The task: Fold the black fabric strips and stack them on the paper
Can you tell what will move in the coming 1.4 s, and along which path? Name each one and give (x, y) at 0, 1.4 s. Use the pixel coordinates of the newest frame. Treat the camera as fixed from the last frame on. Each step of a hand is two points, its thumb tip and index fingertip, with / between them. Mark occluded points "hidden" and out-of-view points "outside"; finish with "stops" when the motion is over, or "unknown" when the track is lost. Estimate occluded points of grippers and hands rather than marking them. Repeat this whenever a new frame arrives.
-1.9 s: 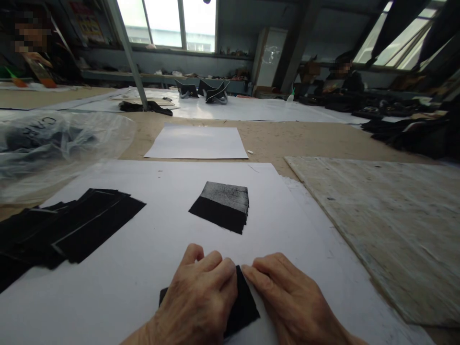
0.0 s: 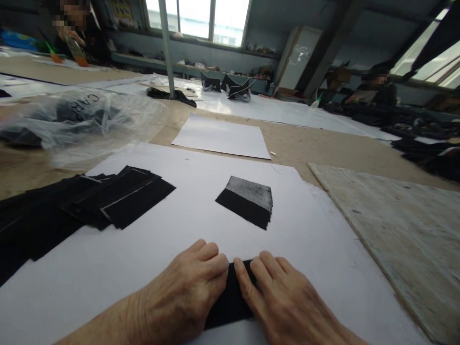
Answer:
black fabric strip: (230, 295) (217, 295)
left hand: (218, 277)/(229, 288) (191, 309)/(202, 308)
right hand: (258, 287)/(234, 268) (221, 281)/(209, 281)

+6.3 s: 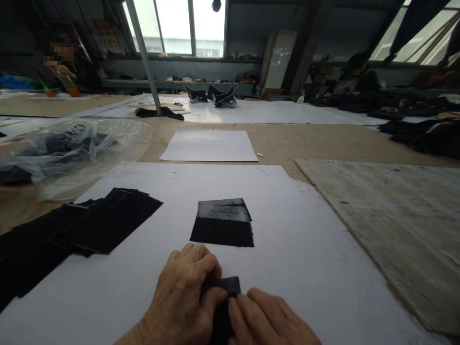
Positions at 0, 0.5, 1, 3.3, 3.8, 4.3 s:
black fabric strip: (219, 309) (218, 315) (214, 316) (185, 309) (175, 309) (173, 306)
left hand: (211, 284)/(215, 283) (217, 283)/(232, 293) (224, 299)/(235, 291) (187, 286)/(181, 309) (159, 284)/(176, 292) (165, 287)/(164, 306)

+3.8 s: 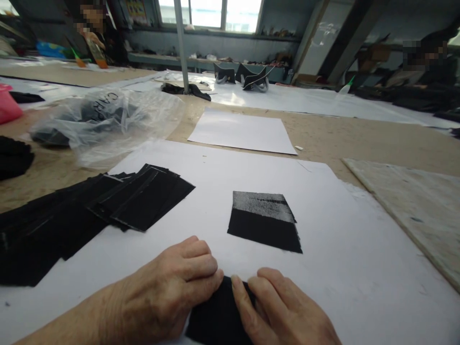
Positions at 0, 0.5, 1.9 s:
left hand: (202, 279)/(220, 291) (211, 286)/(207, 304) (177, 311)/(182, 319)
right hand: (256, 293)/(239, 282) (234, 282)/(235, 312) (242, 280)/(233, 269)

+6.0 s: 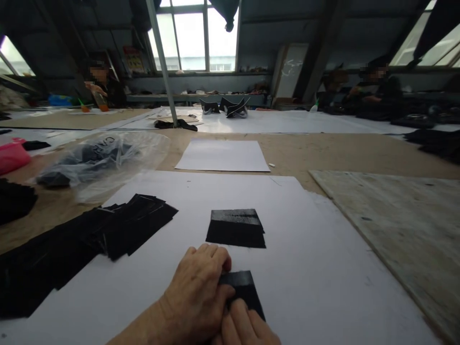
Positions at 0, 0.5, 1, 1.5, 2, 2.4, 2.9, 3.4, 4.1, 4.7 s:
black fabric strip: (230, 302) (237, 306) (237, 306) (234, 308) (231, 310) (229, 310) (211, 308) (203, 312) (195, 306) (198, 303)
left hand: (221, 286)/(228, 279) (232, 275)/(245, 277) (245, 285)/(255, 283) (250, 287)/(247, 305) (220, 286)/(236, 284) (223, 287)/(232, 295) (195, 283)/(215, 284) (201, 291)/(198, 313) (188, 290)/(182, 315) (173, 333)/(191, 315)

